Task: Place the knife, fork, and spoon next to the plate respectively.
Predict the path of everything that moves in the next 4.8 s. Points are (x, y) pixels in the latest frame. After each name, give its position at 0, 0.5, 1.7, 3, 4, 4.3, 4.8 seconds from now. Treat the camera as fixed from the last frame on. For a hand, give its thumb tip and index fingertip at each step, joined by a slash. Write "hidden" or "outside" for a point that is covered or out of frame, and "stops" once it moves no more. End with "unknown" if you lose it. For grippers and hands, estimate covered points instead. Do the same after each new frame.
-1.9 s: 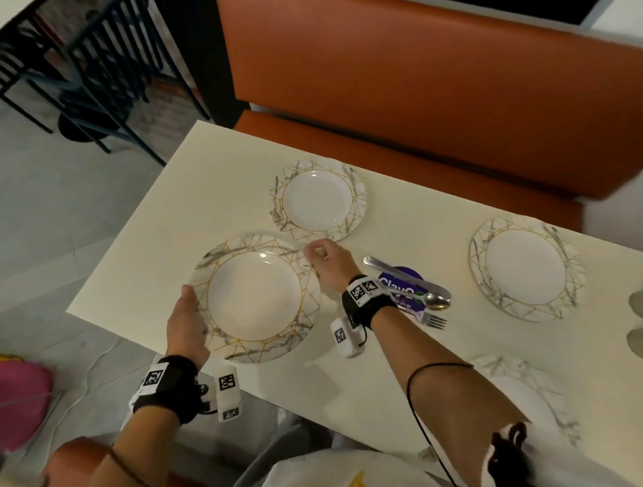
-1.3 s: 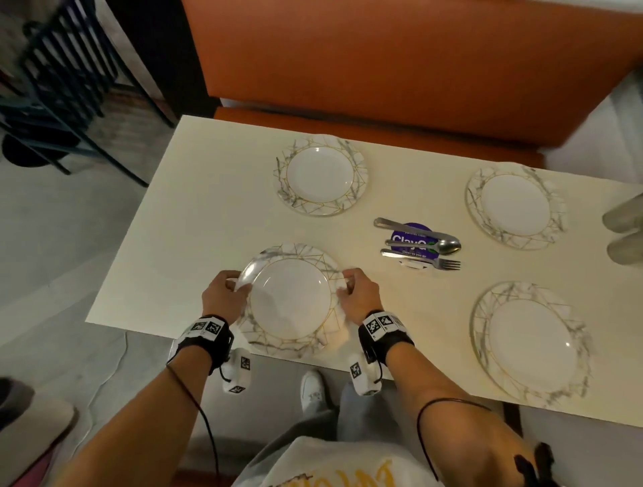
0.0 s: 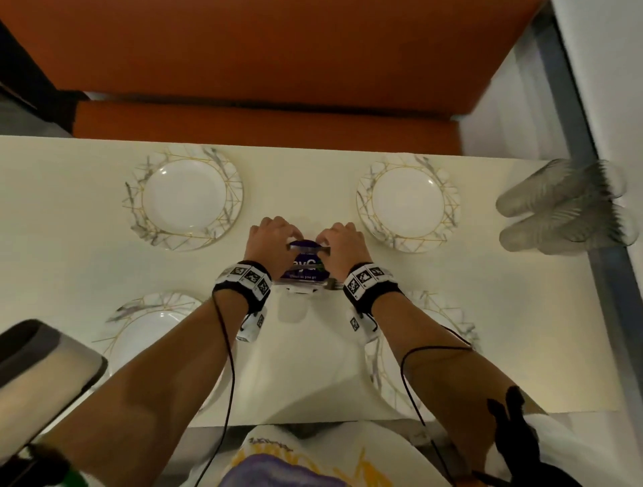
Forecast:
silver table knife: hidden hidden (259, 287) (239, 363) stops
silver table knife: hidden hidden hidden hidden (459, 321) (500, 343) (492, 358)
left hand: (298, 245)/(299, 240) (297, 247)/(298, 244) (218, 295)/(219, 294) (165, 345)/(166, 341) (401, 317)/(402, 317) (430, 319)/(432, 320) (426, 330)/(423, 328)
right hand: (321, 249)/(319, 241) (316, 253)/(319, 243) (253, 283)/(254, 291) (240, 349)/(241, 318) (461, 308)/(458, 310) (506, 331)/(494, 331) (492, 343)/(490, 334)

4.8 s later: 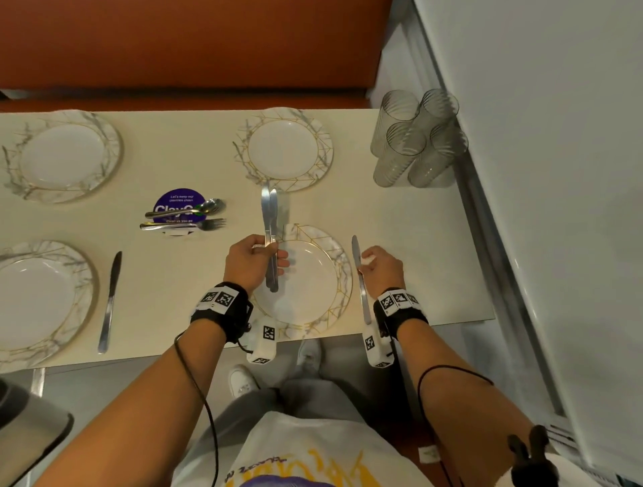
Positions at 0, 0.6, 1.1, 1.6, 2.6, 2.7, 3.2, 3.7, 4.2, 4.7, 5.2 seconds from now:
silver table knife: hidden hidden (270, 244) (255, 242) (180, 148) (199, 144) (225, 142) (225, 152) stops
silver table knife: hidden hidden (278, 232) (271, 227) (191, 155) (208, 154) (243, 150) (265, 149) (262, 149) (157, 147) outside
left hand: (274, 245)/(275, 245) (272, 252)/(273, 250) (274, 251)/(277, 251) (259, 259)/(262, 247) (157, 130)/(155, 126) (180, 127)/(178, 121) (220, 142)/(222, 134) (225, 152)/(225, 147) (221, 144)/(220, 147) (155, 148)/(156, 147) outside
right hand: (364, 267)/(362, 260) (363, 275)/(356, 253) (363, 260)/(356, 242) (270, 201)/(277, 214) (221, 183)/(220, 175) (223, 179)/(222, 173) (253, 173)/(251, 170) (276, 173)/(273, 170) (270, 170)/(268, 167) (161, 173)/(163, 171) (61, 207)/(49, 205)

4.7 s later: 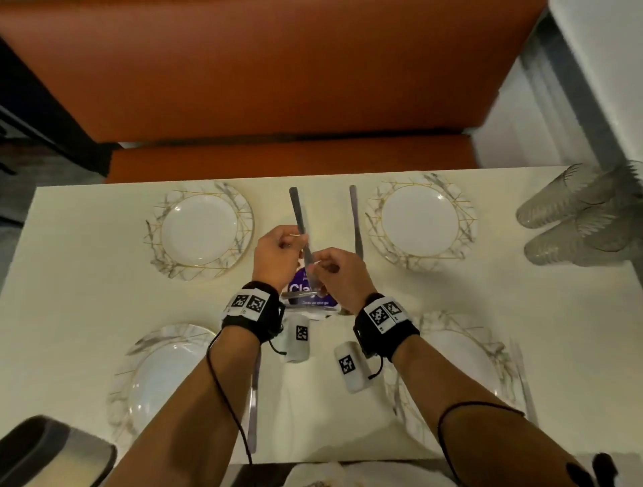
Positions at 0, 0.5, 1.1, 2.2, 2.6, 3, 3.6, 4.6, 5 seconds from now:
silver table knife: (302, 233) (142, 239) (138, 234) stops
left hand: (303, 236)/(301, 232) (137, 243)/(138, 239) (137, 233)/(131, 236) (159, 219)/(162, 220) (285, 277)/(286, 275) (318, 290)/(319, 285) (305, 283)/(312, 284) (212, 357)/(221, 354) (213, 357)/(221, 355)
right hand: (312, 265)/(312, 262) (211, 299)/(201, 299) (227, 293)/(216, 292) (265, 287)/(255, 285) (348, 285)/(361, 275) (349, 282)/(349, 283) (310, 265)/(319, 264) (270, 366)/(290, 353) (272, 395)/(274, 375)

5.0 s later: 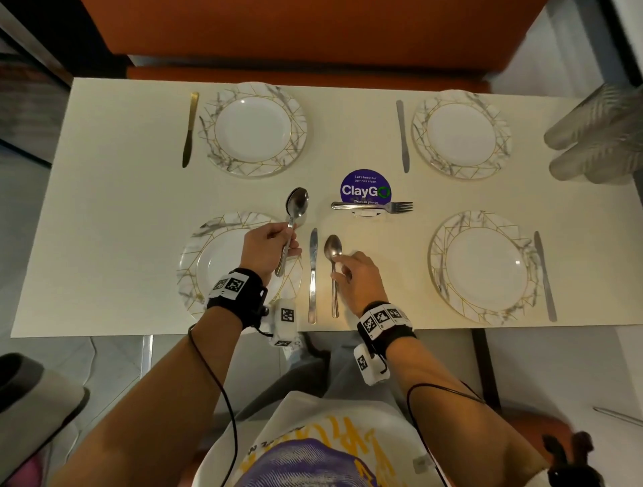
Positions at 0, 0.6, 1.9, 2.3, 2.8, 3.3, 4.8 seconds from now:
silver spoon: hidden hidden (546, 268) (537, 275) (537, 273) (534, 276) (549, 276)
left hand: (288, 233)/(292, 234) (321, 237)/(323, 234) (535, 237)/(527, 235) (526, 233)/(519, 231) (531, 237)/(527, 235) (533, 242)/(530, 241) (401, 169)/(397, 170)
right hand: (334, 275)/(334, 259) (350, 245)/(347, 237) (576, 255)/(579, 252) (564, 261)/(568, 259) (566, 273)/(565, 258) (563, 276)/(561, 261) (423, 206)/(423, 195)

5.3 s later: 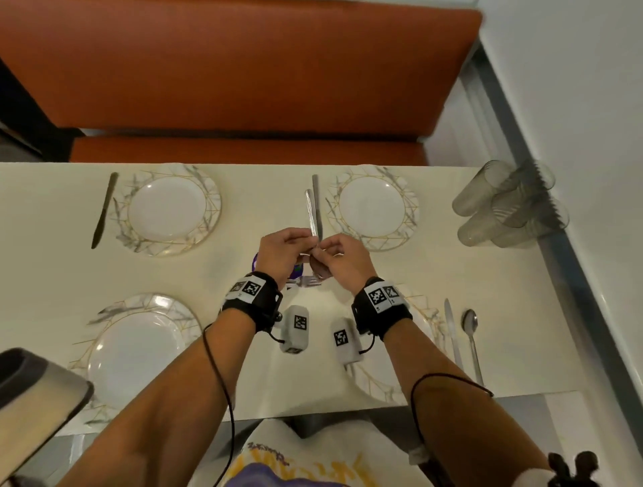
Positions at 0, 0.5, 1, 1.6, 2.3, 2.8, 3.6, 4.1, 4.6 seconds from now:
silver spoon: (312, 226) (309, 207) (306, 207) (303, 205) stops
silver spoon: hidden (349, 225) (362, 223) (362, 223) (361, 220) (322, 221) (100, 229) (82, 212) (82, 202)
left hand: (313, 242)/(311, 236) (309, 206)/(311, 205) (305, 206)/(305, 210) (301, 205)/(302, 193) (301, 202)/(299, 189) (309, 220)/(312, 215) (94, 238)/(98, 226) (72, 220)/(81, 211) (81, 214)/(79, 201)
right hand: (312, 248)/(320, 247) (348, 236)/(352, 234) (361, 234)/(365, 234) (361, 234)/(366, 234) (361, 233)/(364, 231) (322, 233)/(327, 231) (136, 267)/(124, 265) (148, 253)/(144, 254) (149, 253)/(146, 254)

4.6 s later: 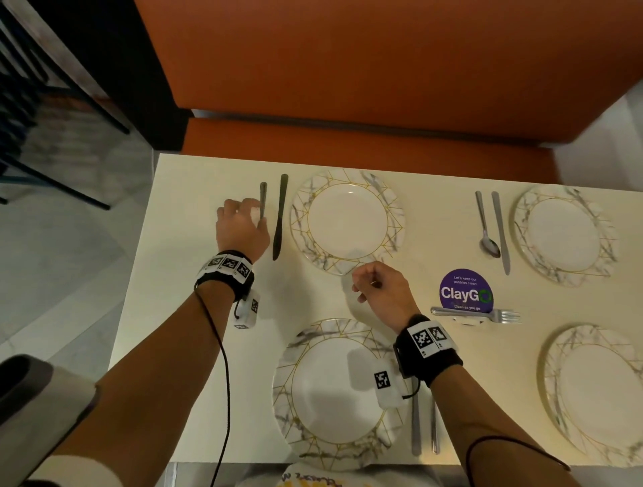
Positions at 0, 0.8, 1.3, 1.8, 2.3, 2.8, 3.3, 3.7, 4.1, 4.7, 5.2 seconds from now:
bunch of silver forks: (476, 314) (476, 314) (476, 314) (476, 314) (476, 314) (476, 310) (493, 277) (453, 299) (382, 320) (341, 344) (345, 346)
left hand: (262, 222)/(258, 206) (264, 220)/(266, 193) (266, 218)/(267, 196) (284, 212)/(287, 201) (431, 287)/(436, 283) (472, 313)/(467, 307) (500, 302)/(493, 302) (469, 319)/(460, 320) (384, 340)/(381, 338) (255, 373)/(263, 372) (257, 363)/(252, 368)
right hand: (359, 278)/(356, 279) (361, 281)/(359, 282) (363, 282)/(361, 285) (376, 285)/(373, 286) (481, 303)/(479, 303) (509, 315)/(507, 310) (522, 281)/(515, 271) (475, 302)/(471, 296) (394, 325)/(388, 319) (346, 348)/(339, 341) (351, 347)/(345, 340)

